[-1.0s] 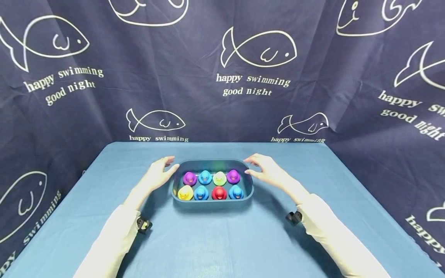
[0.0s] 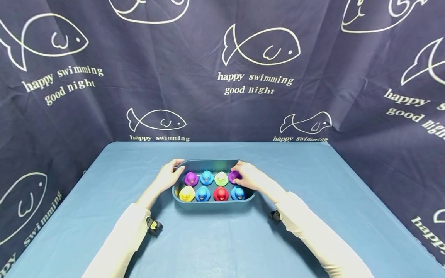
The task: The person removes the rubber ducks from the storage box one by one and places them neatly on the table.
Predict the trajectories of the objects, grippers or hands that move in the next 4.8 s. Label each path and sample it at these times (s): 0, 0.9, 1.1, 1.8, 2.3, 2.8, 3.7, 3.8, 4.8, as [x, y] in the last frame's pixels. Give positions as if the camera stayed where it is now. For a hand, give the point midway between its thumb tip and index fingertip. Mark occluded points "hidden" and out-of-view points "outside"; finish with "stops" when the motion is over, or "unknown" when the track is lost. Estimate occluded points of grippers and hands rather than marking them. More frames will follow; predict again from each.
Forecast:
purple rubber duck: [234, 178] [233, 179] [233, 179] [233, 173] [240, 167] [249, 165] [258, 170] [257, 172] [257, 177]
right hand: [237, 177] [236, 181] [235, 180] [236, 172] [243, 167] [254, 165] [263, 170] [263, 172] [262, 177]

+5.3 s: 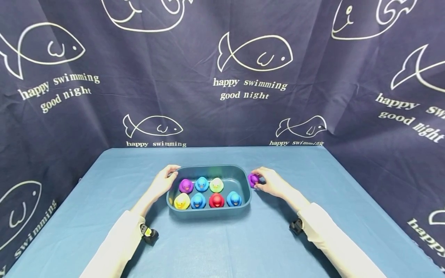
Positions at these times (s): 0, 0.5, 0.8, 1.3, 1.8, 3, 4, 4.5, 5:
right hand: [258, 180] [260, 172] [254, 169] [239, 171] [227, 177] [219, 184] [221, 187] [222, 187] [223, 181]

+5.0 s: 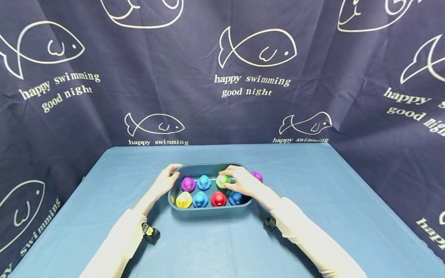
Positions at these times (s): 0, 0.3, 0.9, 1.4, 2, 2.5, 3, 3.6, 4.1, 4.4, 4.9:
light green rubber duck: [223, 181] [224, 178] [230, 174] [238, 171] [248, 170] [254, 169] [262, 171] [266, 172] [269, 174] stops
right hand: [225, 180] [226, 179] [233, 176] [242, 172] [253, 170] [259, 169] [267, 171] [272, 171] [275, 173] stops

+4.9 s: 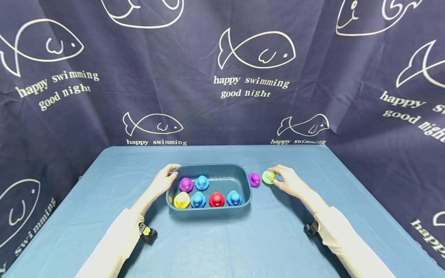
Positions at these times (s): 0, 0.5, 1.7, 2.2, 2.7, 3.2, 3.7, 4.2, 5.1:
right hand: [274, 175] [274, 177] [273, 175] [263, 168] [249, 170] [237, 173] [226, 175] [218, 177] [206, 183]

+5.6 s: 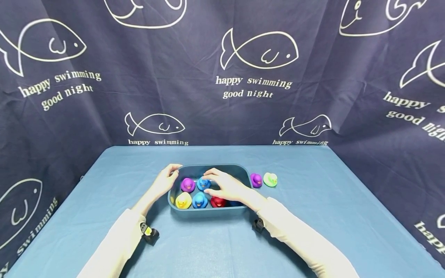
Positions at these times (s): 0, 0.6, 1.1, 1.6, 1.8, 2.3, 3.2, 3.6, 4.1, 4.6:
blue rubber duck: [203, 183] [204, 185] [209, 187] [209, 187] [209, 187] [210, 185] [216, 183] [218, 182] [223, 180] [231, 179]
right hand: [207, 187] [207, 184] [210, 186] [211, 188] [211, 187] [211, 185] [217, 182] [220, 181] [225, 181] [233, 178]

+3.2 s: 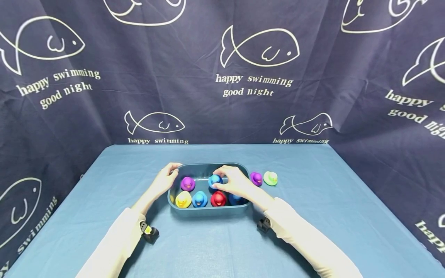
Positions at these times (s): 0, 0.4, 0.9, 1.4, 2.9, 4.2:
blue rubber duck: [216, 181] [218, 181] [223, 179] [231, 178] [247, 173] [266, 173]
right hand: [217, 181] [220, 180] [225, 180] [233, 177] [251, 173] [270, 173]

